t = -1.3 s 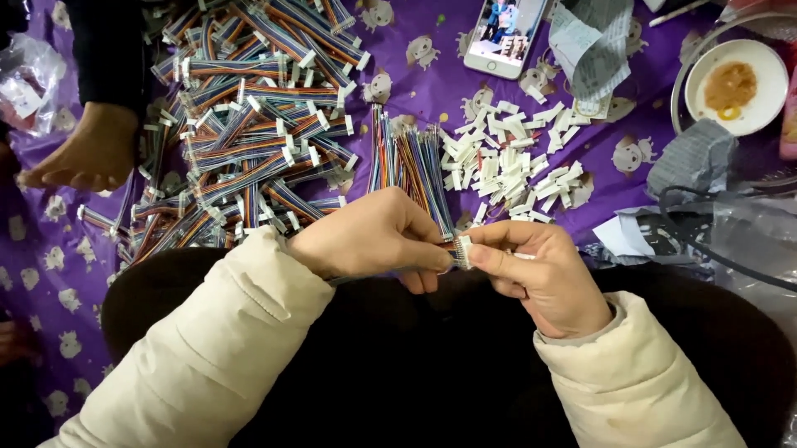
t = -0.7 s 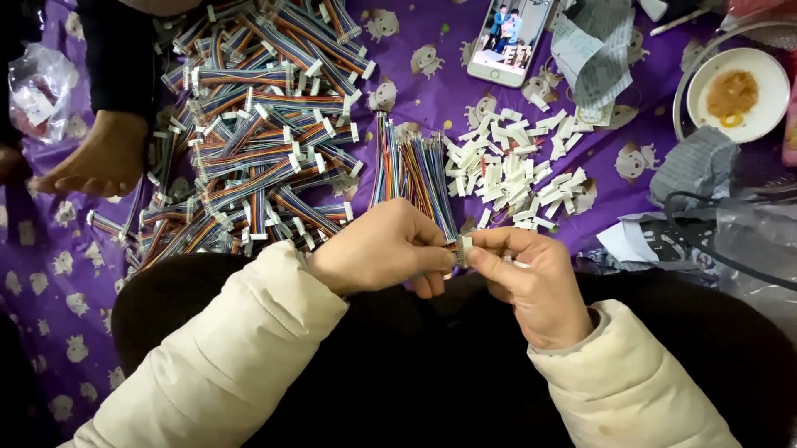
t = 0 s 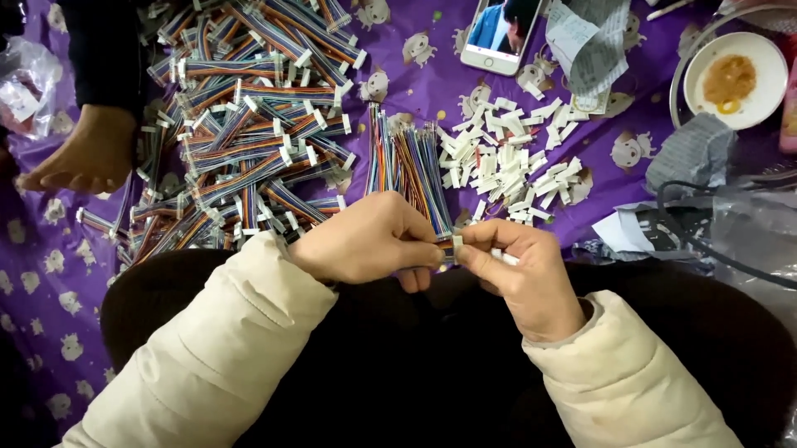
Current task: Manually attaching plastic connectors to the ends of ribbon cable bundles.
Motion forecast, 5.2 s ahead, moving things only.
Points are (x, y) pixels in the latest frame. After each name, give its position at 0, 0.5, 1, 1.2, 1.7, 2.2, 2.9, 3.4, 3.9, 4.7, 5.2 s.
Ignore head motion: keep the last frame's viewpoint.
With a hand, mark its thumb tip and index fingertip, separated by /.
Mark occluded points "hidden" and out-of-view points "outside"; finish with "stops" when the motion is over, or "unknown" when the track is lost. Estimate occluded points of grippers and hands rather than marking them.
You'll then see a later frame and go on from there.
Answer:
multicolored ribbon cable: (443, 249) (442, 247) (441, 234) (443, 235) (440, 245) (442, 244) (443, 246) (260, 180) stops
white plastic connector: (457, 246) (457, 245) (464, 232) (465, 232) (463, 241) (461, 241) (458, 242) (391, 211) (322, 180) stops
multicolored ribbon cable: hidden hidden hidden hidden hidden hidden hidden (429, 188) (424, 167) (418, 163) (407, 201)
left hand: (427, 259)/(431, 277) (434, 258)/(435, 275) (444, 240)/(429, 252) (441, 242)/(435, 257) (431, 228)/(423, 243) (438, 247)/(430, 253) (440, 245)/(425, 253) (390, 196)/(390, 166) (447, 218)/(423, 250) (422, 149)/(447, 164) (369, 113)/(402, 121)
right hand: (454, 251)/(454, 243) (455, 251)/(454, 242) (466, 232)/(461, 221) (470, 232)/(464, 222) (467, 242)/(461, 233) (466, 243)/(459, 233) (463, 243)/(457, 237) (425, 237)/(454, 229) (460, 230)/(450, 226) (450, 245)/(456, 259) (440, 276)/(433, 277)

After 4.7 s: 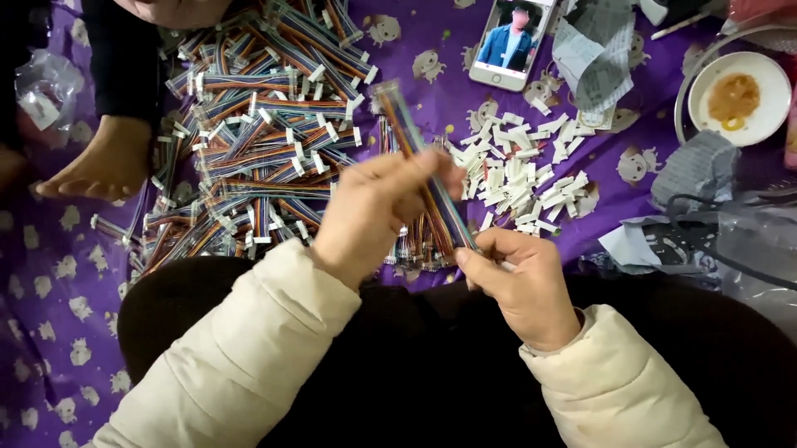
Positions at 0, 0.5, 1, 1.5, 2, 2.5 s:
multicolored ribbon cable: (426, 174) (416, 211) (436, 286) (436, 282) (432, 287) (431, 277)
left hand: (431, 161)/(455, 175) (382, 127)/(412, 134) (481, 247)/(477, 267) (483, 247)/(485, 254) (482, 247)/(486, 254) (479, 238)/(485, 244)
right hand: (457, 253)/(462, 267) (447, 284)/(439, 285) (498, 223)/(474, 219) (490, 225)/(477, 228) (491, 224)/(480, 227) (506, 216)/(492, 219)

